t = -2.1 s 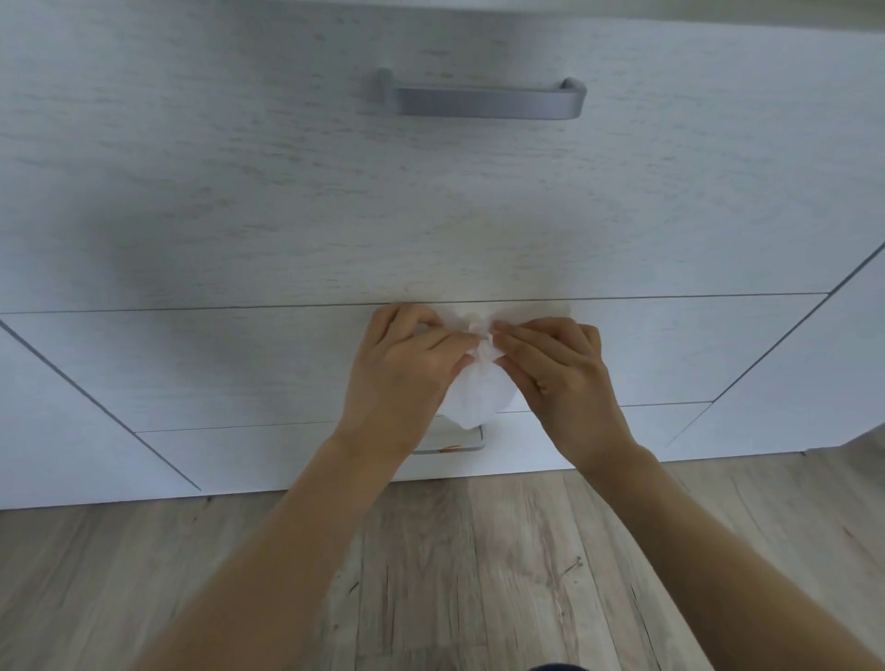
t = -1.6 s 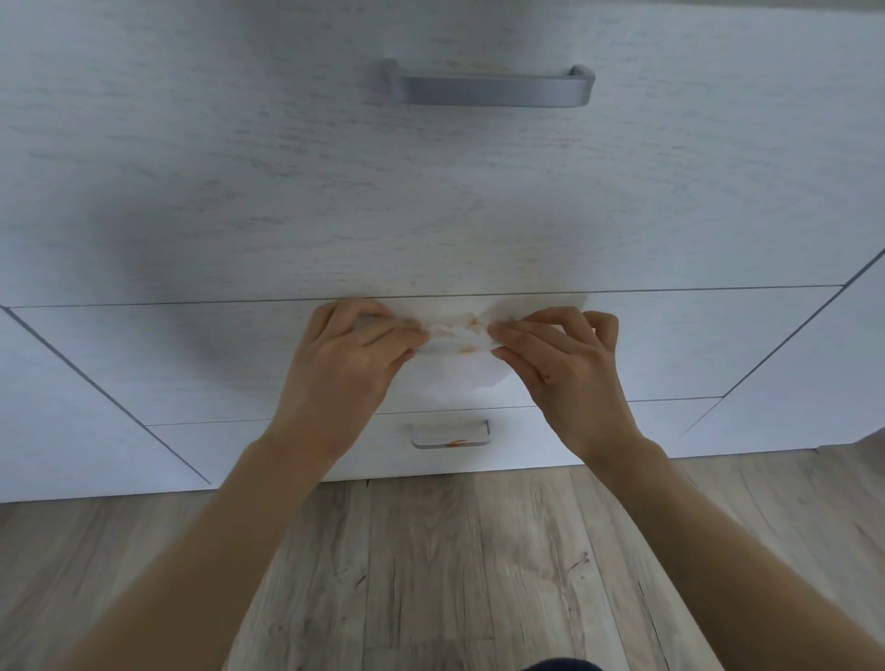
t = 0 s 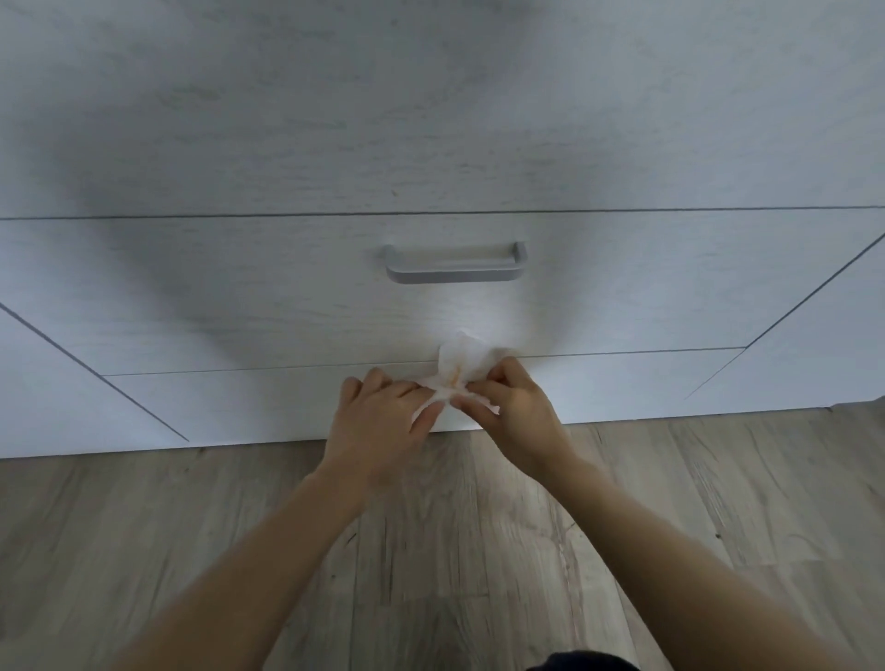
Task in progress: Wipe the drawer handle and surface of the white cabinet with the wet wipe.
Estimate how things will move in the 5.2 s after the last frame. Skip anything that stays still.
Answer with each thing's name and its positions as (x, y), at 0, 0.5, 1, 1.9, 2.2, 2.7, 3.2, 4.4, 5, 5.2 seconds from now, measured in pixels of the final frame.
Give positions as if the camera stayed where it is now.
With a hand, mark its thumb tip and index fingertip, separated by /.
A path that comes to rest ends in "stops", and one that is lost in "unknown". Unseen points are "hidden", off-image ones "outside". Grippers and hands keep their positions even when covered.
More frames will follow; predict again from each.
white wet wipe: (458, 374) (456, 374) (444, 379) (438, 383) (438, 384) (445, 383) (432, 386) (434, 397) (428, 392) (421, 384)
left hand: (436, 396)/(432, 392) (441, 391)/(443, 385) (433, 395)/(435, 386) (422, 415)/(412, 408) (416, 416)/(410, 409) (423, 408)/(419, 413) (426, 402)/(415, 405) (428, 402)/(423, 397) (427, 396)/(426, 382) (419, 391)/(422, 380)
right hand: (455, 395)/(462, 390) (458, 394)/(456, 390) (443, 395)/(444, 392) (475, 413)/(452, 395) (472, 427)/(447, 395) (471, 426)/(454, 392) (443, 407)/(438, 399) (436, 400)/(436, 389) (429, 406)/(425, 395) (422, 407)/(427, 405)

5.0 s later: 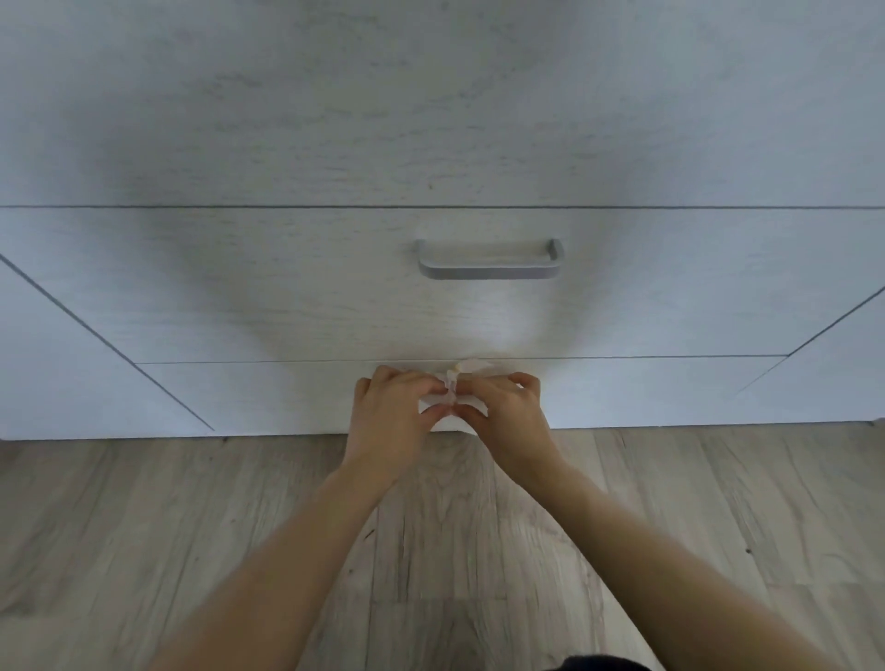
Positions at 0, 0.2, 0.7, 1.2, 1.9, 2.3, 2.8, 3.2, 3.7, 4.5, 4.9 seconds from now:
white wet wipe: (452, 389) (444, 381) (451, 385) (480, 325) hidden hidden hidden hidden hidden hidden hidden
left hand: (451, 394)/(449, 379) (443, 388)/(446, 376) (449, 391)/(445, 391) (468, 326)/(458, 335) unknown
right hand: (452, 404)/(448, 392) (445, 404)/(450, 403) (461, 402)/(462, 402) (478, 366)/(475, 338) unknown

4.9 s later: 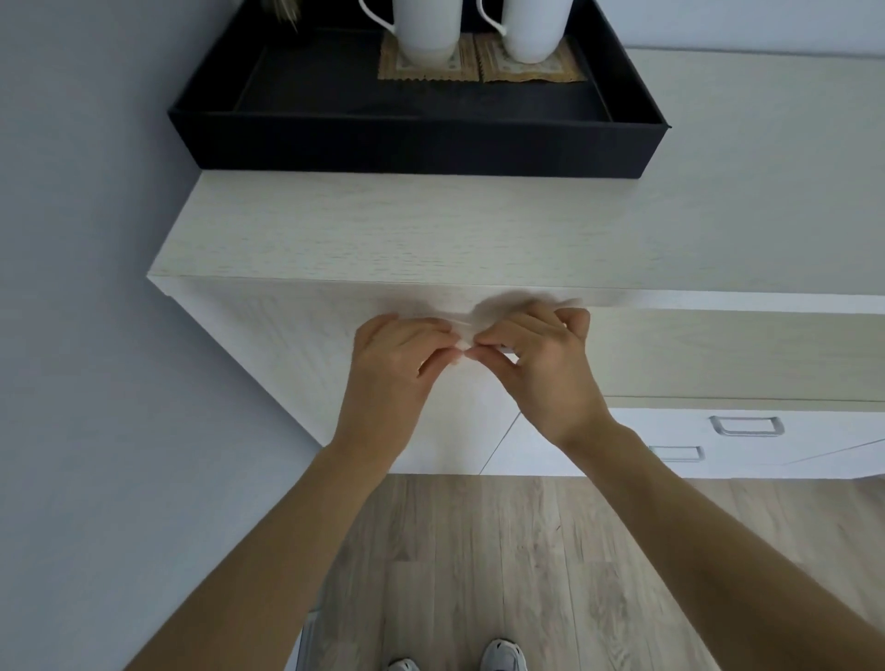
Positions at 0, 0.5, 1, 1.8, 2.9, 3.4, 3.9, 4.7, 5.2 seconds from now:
white wet wipe: (466, 333) (462, 338) (481, 335) (451, 334) (437, 336) (481, 334) (510, 338) (468, 335) (472, 341)
left hand: (453, 351)/(450, 339) (447, 344)/(444, 333) (472, 348)/(469, 339) (441, 342)/(436, 325) (413, 332)/(412, 319) (463, 338)/(456, 329) (503, 341)/(508, 332) (428, 371)/(454, 342) (404, 361)/(448, 344)
right hand: (472, 347)/(482, 352) (472, 347)/(475, 346) (491, 344)/(497, 348) (455, 348)/(462, 338) (454, 348)/(459, 338) (495, 352)/(499, 335) (500, 356)/(511, 324) (483, 339)/(482, 341) (496, 345)/(490, 340)

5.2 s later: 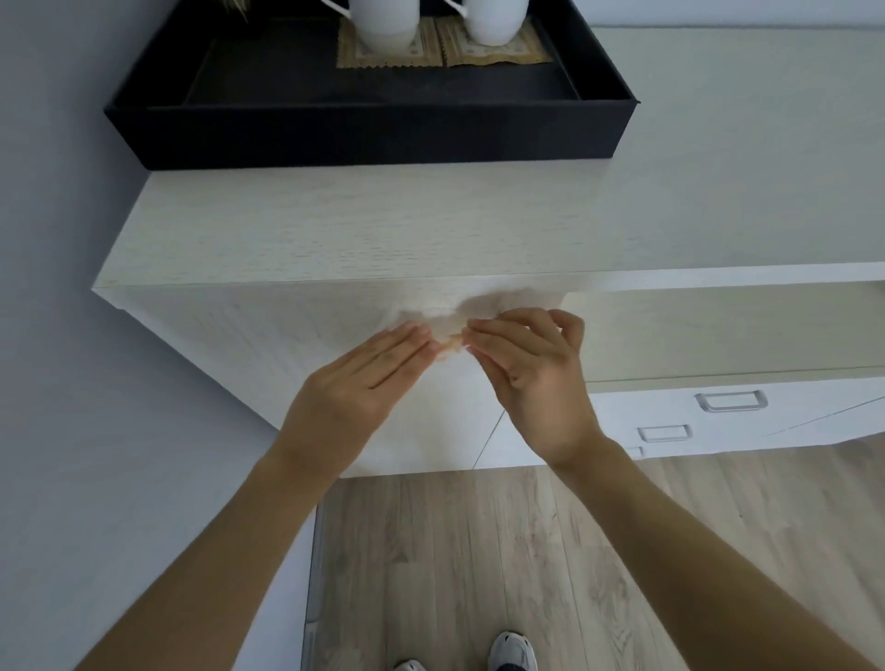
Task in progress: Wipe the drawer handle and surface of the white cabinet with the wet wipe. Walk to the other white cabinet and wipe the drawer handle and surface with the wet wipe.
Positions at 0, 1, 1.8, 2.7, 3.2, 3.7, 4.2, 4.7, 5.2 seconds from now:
white wet wipe: (451, 336) (457, 338) (516, 345) outside hidden hidden hidden hidden hidden
left hand: (381, 362)/(426, 341) (400, 365)/(432, 333) (482, 362)/(494, 340) outside/(875, 460) unknown
right hand: (476, 339)/(470, 334) (489, 350)/(476, 332) (544, 351)/(550, 328) outside unknown

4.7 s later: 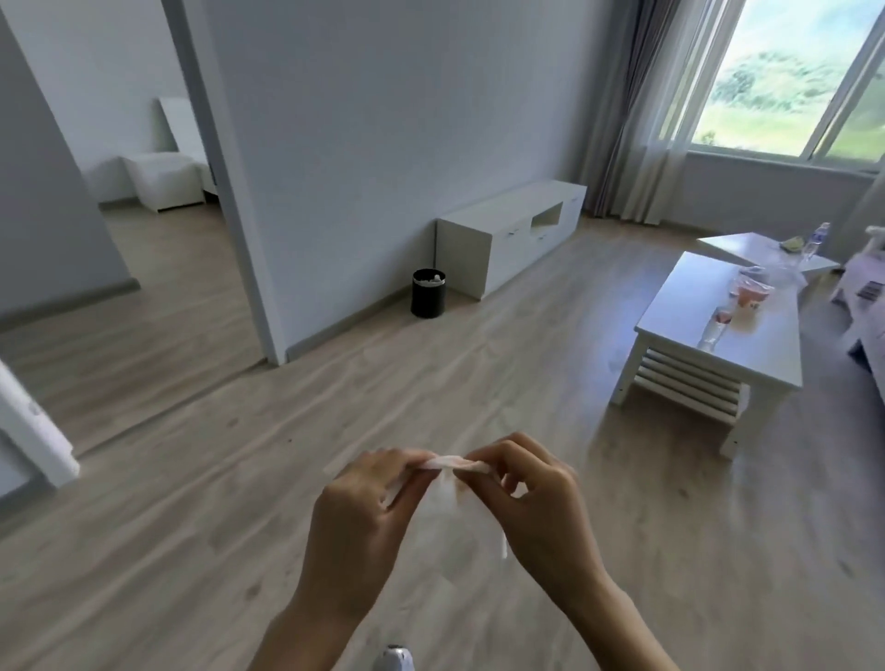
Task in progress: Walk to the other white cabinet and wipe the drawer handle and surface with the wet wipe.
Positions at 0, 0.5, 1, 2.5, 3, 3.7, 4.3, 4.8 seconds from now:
white wet wipe: (449, 480) (502, 226) (536, 167) (542, 169) (532, 205) (518, 231) stops
left hand: (439, 474)/(440, 463) (495, 219)/(498, 219) (531, 160)/(532, 164) (540, 169)/(539, 170) (530, 206)/(529, 205) (514, 235)/(514, 231) stops
right hand: (461, 472)/(467, 475) (508, 224)/(512, 221) (540, 168)/(540, 168) (542, 169)/(543, 169) (532, 204)/(533, 204) (520, 229)/(520, 228) stops

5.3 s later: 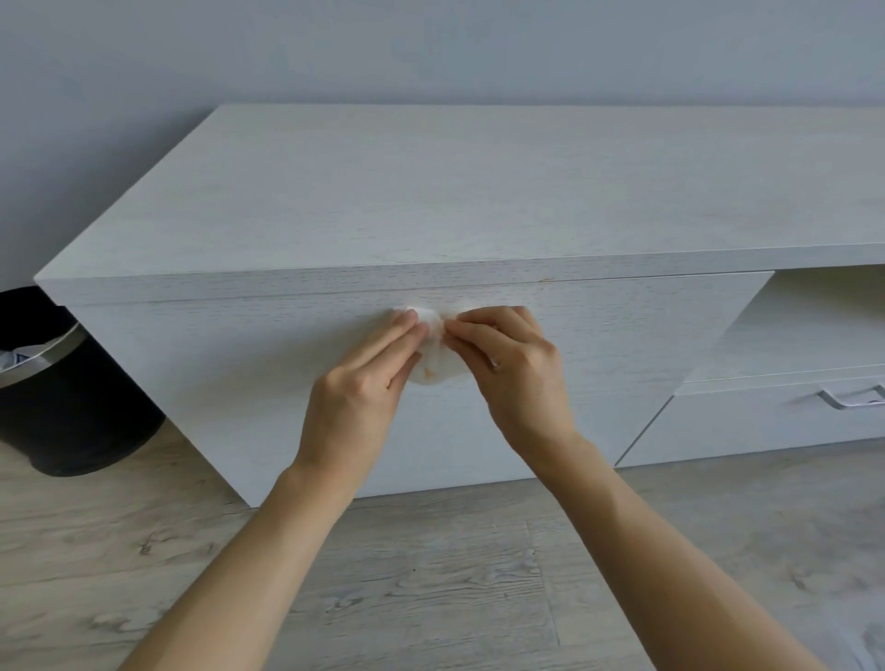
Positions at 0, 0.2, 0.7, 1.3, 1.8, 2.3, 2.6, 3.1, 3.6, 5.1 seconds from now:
white wet wipe: (437, 344) (467, 337) (440, 339) (475, 338) (466, 345) (462, 340) (456, 343) (428, 340) (437, 341) (455, 343)
left hand: (411, 360)/(416, 323) (459, 361)/(453, 326) (430, 352)/(428, 320) (451, 352)/(456, 322) (445, 342)/(441, 327) (442, 342)/(441, 329) (435, 343)/(434, 327) (411, 340)/(412, 319) (410, 353)/(420, 323) (430, 341)/(431, 324)
right hand: (457, 337)/(456, 324) (488, 333)/(486, 317) (447, 346)/(444, 322) (499, 342)/(497, 322) (487, 332)/(491, 324) (481, 334)/(484, 324) (477, 335)/(481, 324) (442, 340)/(441, 332) (459, 344)/(453, 328) (466, 339)/(471, 322)

